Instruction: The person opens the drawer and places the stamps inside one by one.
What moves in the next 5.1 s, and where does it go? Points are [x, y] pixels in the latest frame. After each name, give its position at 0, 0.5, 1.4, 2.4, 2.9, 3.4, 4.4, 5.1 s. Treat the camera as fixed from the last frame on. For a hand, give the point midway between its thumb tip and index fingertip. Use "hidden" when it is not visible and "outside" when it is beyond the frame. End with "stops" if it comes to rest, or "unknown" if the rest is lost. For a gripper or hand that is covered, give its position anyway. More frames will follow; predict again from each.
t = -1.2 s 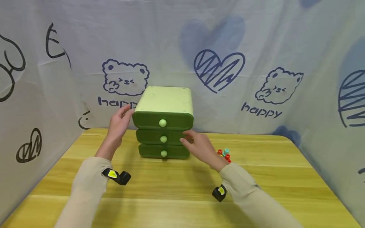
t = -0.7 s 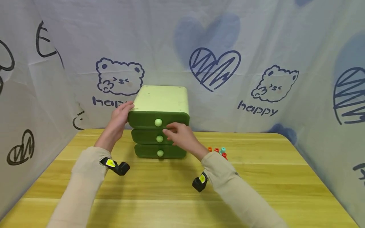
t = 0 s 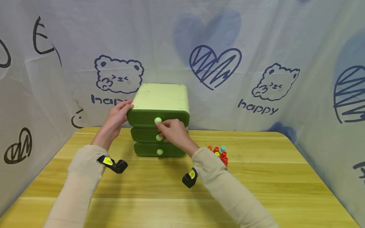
green drawer with round knob: [158, 117] [158, 117] [158, 119] [157, 126] [155, 131] [155, 136] [154, 140] [155, 142]
right hand: [156, 125] [156, 125] [157, 129] [156, 137] [155, 143] [156, 149] [154, 152] [162, 156]

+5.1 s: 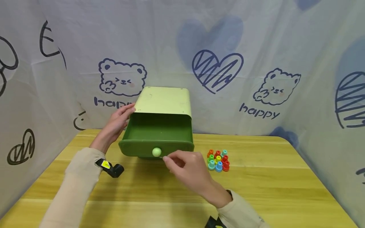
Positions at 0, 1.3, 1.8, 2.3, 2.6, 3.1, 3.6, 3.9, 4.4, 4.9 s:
red stamp: [226, 167] [226, 167] [226, 167] [226, 167] [226, 167] [226, 165] [226, 158] [224, 152] [219, 143] [213, 129]
right hand: [165, 158] [226, 153] [224, 159] [223, 161] [223, 162] [222, 160] [222, 153] [220, 147] [214, 141] [209, 127]

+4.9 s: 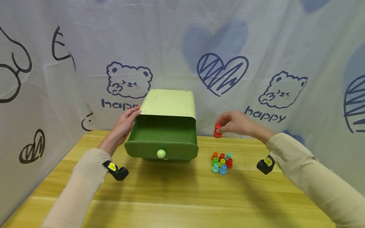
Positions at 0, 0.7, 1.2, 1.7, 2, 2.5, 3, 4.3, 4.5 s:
red stamp: [218, 131] [203, 121] [184, 125] [174, 135] stops
right hand: [214, 129] [200, 119] [181, 124] [172, 133] [170, 134] [171, 133] [175, 131] [219, 146] [221, 153]

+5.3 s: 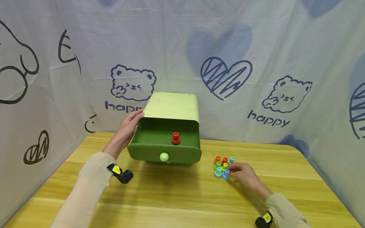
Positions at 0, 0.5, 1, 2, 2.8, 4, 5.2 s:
blue stamp: [226, 174] [226, 174] [227, 170] [217, 145] [213, 132] [191, 132] [177, 139]
right hand: [223, 169] [223, 171] [225, 166] [214, 142] [210, 129] [188, 130] [175, 136]

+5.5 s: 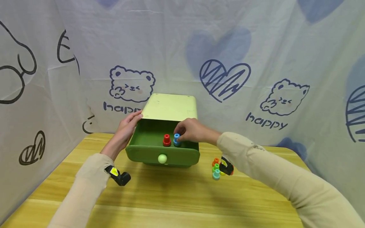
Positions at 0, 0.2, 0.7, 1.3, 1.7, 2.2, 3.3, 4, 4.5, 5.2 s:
teal stamp: [216, 175] [216, 175] [216, 175] [216, 175] [216, 175] [216, 175] [215, 176] [221, 164] [217, 155] [214, 139]
right hand: [175, 137] [176, 137] [183, 130] [212, 137] [217, 153] [217, 167] [212, 170] [218, 158] [214, 150] [211, 136]

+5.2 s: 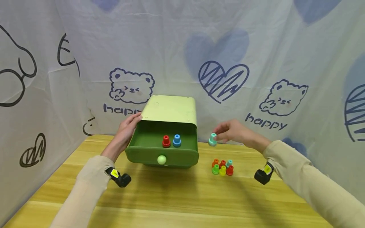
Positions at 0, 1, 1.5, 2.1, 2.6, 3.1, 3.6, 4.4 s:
teal stamp: [213, 139] [200, 129] [188, 135] [177, 142] stops
right hand: [211, 137] [197, 126] [186, 132] [177, 139] [177, 140] [178, 133] [173, 144] [160, 162]

